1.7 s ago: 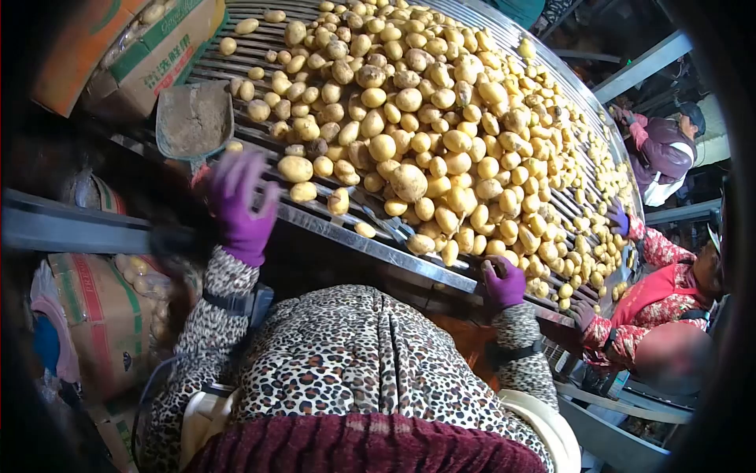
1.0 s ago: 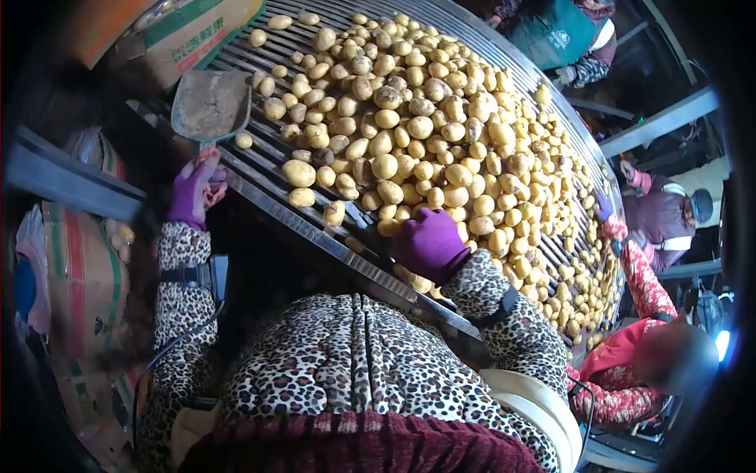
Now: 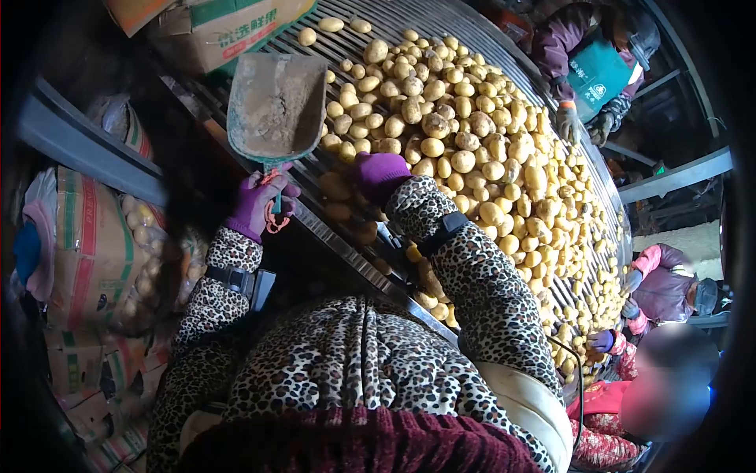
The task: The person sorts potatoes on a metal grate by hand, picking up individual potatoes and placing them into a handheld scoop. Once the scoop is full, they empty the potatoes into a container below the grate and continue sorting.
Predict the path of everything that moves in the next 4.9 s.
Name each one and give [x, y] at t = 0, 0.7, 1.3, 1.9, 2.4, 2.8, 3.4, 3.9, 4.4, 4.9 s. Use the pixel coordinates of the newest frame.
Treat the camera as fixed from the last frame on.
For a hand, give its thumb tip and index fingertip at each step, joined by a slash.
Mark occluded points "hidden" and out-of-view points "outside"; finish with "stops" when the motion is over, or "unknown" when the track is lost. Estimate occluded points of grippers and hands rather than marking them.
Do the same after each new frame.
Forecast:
green metal scoop: [276, 110] [352, 125] [352, 123] [342, 124] [338, 128] [293, 115] [262, 112] [277, 101] [277, 100] [272, 105]
dark rotten potato: hidden [334, 152] [344, 158] [335, 158] [328, 160] [296, 146] [263, 140] [274, 141] stops
left hand: [283, 177]/[290, 166] [316, 203]/[321, 195] [309, 196]/[316, 186] [301, 197]/[307, 187] [304, 207]/[311, 194] [281, 184]/[291, 174] [252, 182]/[260, 172] [255, 191]/[267, 186] [259, 195]/[267, 184] [257, 183]/[269, 174]
right hand: [358, 180]/[352, 173] [424, 177]/[436, 140] [501, 270]/[508, 251] [493, 255]/[514, 233] [506, 206]/[517, 185] [531, 236]/[553, 214] [460, 231]/[502, 189] [446, 130]/[502, 110] [394, 68]/[441, 53] [384, 184]/[383, 143]

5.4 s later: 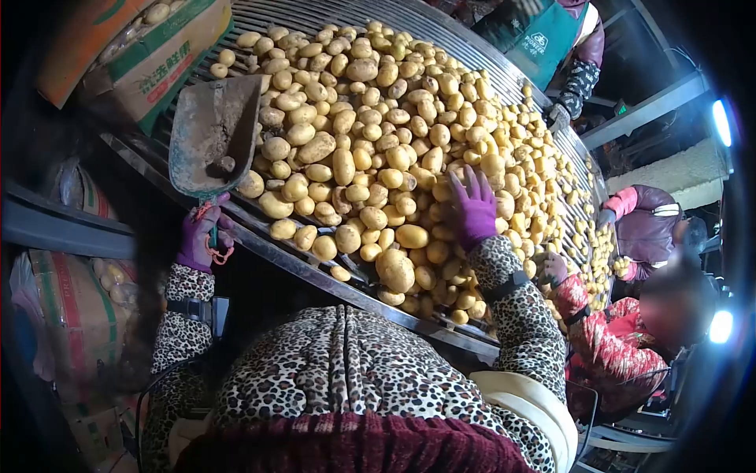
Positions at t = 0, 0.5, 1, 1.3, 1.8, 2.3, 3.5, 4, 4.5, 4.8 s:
green metal scoop: [215, 140] [207, 140] [202, 144] [199, 145] [199, 147] [195, 148] [202, 142] [212, 135] [223, 139] [217, 136]
dark rotten potato: [222, 166] [217, 165] [213, 168] [209, 168] [210, 169] [207, 170] [214, 169] [220, 163] stops
left hand: [215, 206]/[224, 197] [214, 202]/[221, 194] [218, 199]/[222, 196] [216, 199]/[221, 198] [216, 201]/[223, 194] [216, 202]/[223, 193] [217, 203]/[222, 194] [221, 206]/[227, 196] [226, 226]/[223, 213] [222, 218]/[218, 201]
right hand: [447, 206]/[452, 171] [476, 181]/[494, 154] [364, 177]/[356, 135] [307, 180]/[295, 144] [299, 168]/[294, 139] [269, 200]/[261, 189] [421, 162]/[420, 149] [412, 122]/[442, 99] [380, 62]/[419, 46] [316, 68]/[334, 42]

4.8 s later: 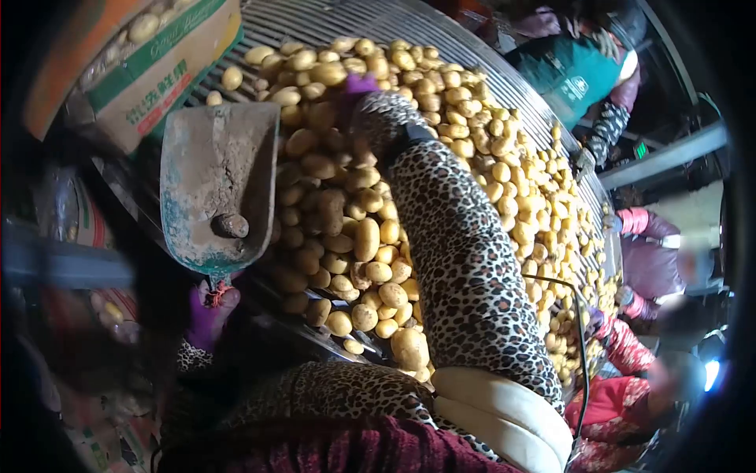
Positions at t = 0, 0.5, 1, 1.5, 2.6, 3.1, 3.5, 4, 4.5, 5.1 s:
green metal scoop: [220, 190] [209, 192] [245, 188] [270, 198] [284, 201] [303, 201] [317, 206] stops
dark rotten potato: [230, 226] [224, 225] [259, 229] [276, 238] [284, 240] [295, 244] [302, 258] [318, 249] stops
blemished yellow potato: hidden hidden hidden [490, 173] [492, 165] [464, 173] [276, 234] [289, 252] stops
left hand: [232, 291]/[225, 266] [226, 276]/[229, 257] [261, 294]/[256, 270] [279, 307]/[274, 286] [286, 308]/[281, 290] [288, 316]/[283, 302] stops
right hand: [337, 102]/[359, 70] [471, 233]/[471, 206] [502, 202]/[505, 180] [538, 203]/[543, 189] [492, 179]/[497, 148] [463, 186]/[467, 152] [488, 163]/[492, 145] [499, 182]/[508, 175] [478, 175]/[491, 157] [477, 174]/[489, 166]

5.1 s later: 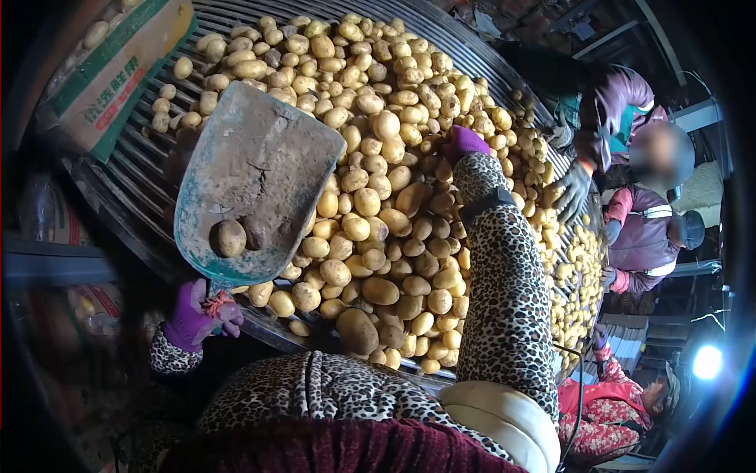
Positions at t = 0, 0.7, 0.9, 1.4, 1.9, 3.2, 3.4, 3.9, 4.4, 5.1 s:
green metal scoop: [255, 189] [254, 190] [255, 189] [254, 191] [249, 192] [242, 185] [248, 187] [310, 218] [358, 242] [262, 213]
dark rotten potato: [255, 232] [254, 234] [256, 235] [257, 238] [256, 235] [254, 227] [261, 230] [313, 262] [350, 285] [274, 252]
blemished yellow potato: [228, 238] [228, 237] [229, 240] [228, 246] [228, 239] [231, 235] [238, 239] [284, 267] [325, 280] [251, 262]
dark lumpy rotten potato: [444, 142] [222, 216] [227, 214] [227, 218] [231, 213] [229, 212] [236, 214] [284, 242] [333, 257] [251, 237]
small dark dirt clod: hidden hidden hidden hidden hidden [523, 211] [516, 193] [533, 197] [355, 254] [275, 229]
left hand: [231, 305]/[230, 289] [232, 306]/[228, 288] [233, 307]/[230, 294] [231, 314]/[230, 298] [231, 303]/[230, 285] [235, 301]/[231, 277] [246, 304]/[239, 281] [284, 337]/[281, 319] [304, 338]/[297, 329] [252, 315]/[252, 292]
right hand: [437, 146]/[451, 138] [387, 131]/[393, 100] [398, 115]/[398, 94] [435, 81]/[446, 56] [474, 223]/[488, 187] [530, 215]/[534, 202] [518, 202]/[522, 183] [530, 192]/[526, 187] [433, 296]/[458, 243] [468, 297]/[475, 265]

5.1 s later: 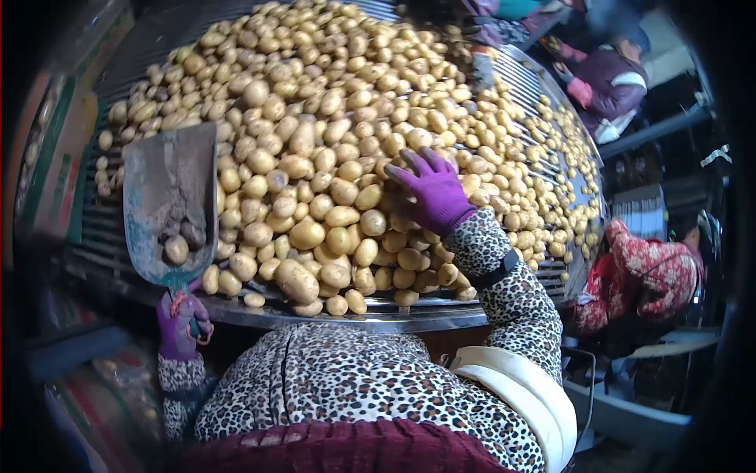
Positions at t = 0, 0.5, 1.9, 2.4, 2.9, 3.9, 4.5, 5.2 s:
green metal scoop: [171, 207] [144, 211] [145, 209] [129, 215] [133, 215] [131, 212] [134, 213] [140, 213]
dark rotten potato: [194, 235] [165, 233] [166, 233] [150, 235] [151, 234] [153, 235] stops
blemished yellow potato: [176, 250] [152, 249] [152, 248] [139, 251] stops
dark lumpy rotten potato: [171, 231] [144, 233] [145, 232] [131, 237] stops
small dark dirt clod: [193, 218] [164, 215] [166, 215] [149, 217] [152, 216] [153, 216] [155, 216] [159, 216]
left hand: [189, 295]/[195, 280] [168, 292]/[171, 276] [164, 290]/[173, 276] [157, 293]/[161, 276] stops
right hand: [404, 205]/[389, 167] [457, 169]/[461, 153] [427, 211]/[428, 179] [297, 233]/[260, 210] [223, 143]/[210, 116] [338, 223]/[325, 195] [349, 171]/[340, 160] [359, 168]/[361, 151]

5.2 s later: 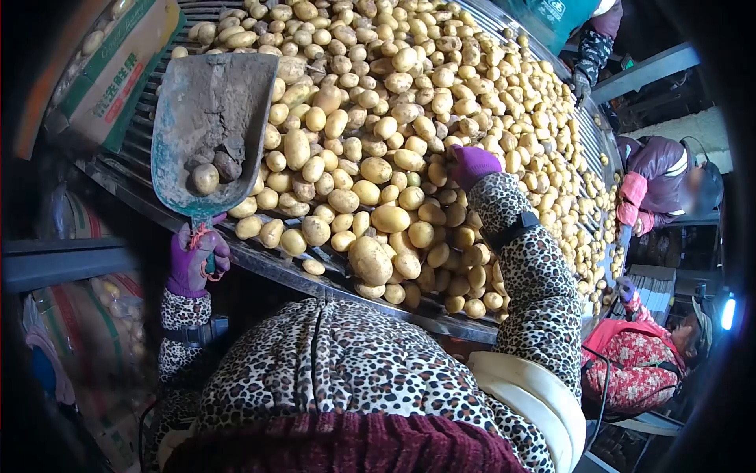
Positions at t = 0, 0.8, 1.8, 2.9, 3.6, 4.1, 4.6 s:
green metal scoop: [213, 136] [198, 139] [140, 193] [274, 116] [274, 126] [247, 121] [232, 135]
dark rotten potato: [227, 166] [216, 166] [161, 207] [287, 155] [285, 164] [258, 161] [244, 168]
blemished yellow potato: [204, 179] [196, 180] [151, 225] [259, 164] [259, 172] [231, 170] [220, 179]
dark lumpy rotten potato: [200, 158] [190, 162] [141, 212] [257, 139] [257, 148] [229, 146] [215, 159]
small dark dirt clod: [233, 147] [220, 147] [157, 191] [297, 135] [293, 145] [268, 141] [249, 147]
left hand: [213, 231]/[218, 216] [206, 230]/[213, 215] [173, 262]/[176, 245] [267, 228]/[268, 214] [272, 236]/[265, 225] [242, 237]/[243, 220] [227, 238]/[226, 233]
right hand: [450, 170]/[454, 155] [417, 151]/[407, 150] [231, 127]/[216, 97] [454, 141]/[458, 105] [480, 96]/[484, 72] [400, 106]/[403, 67] [286, 40]/[292, 14]

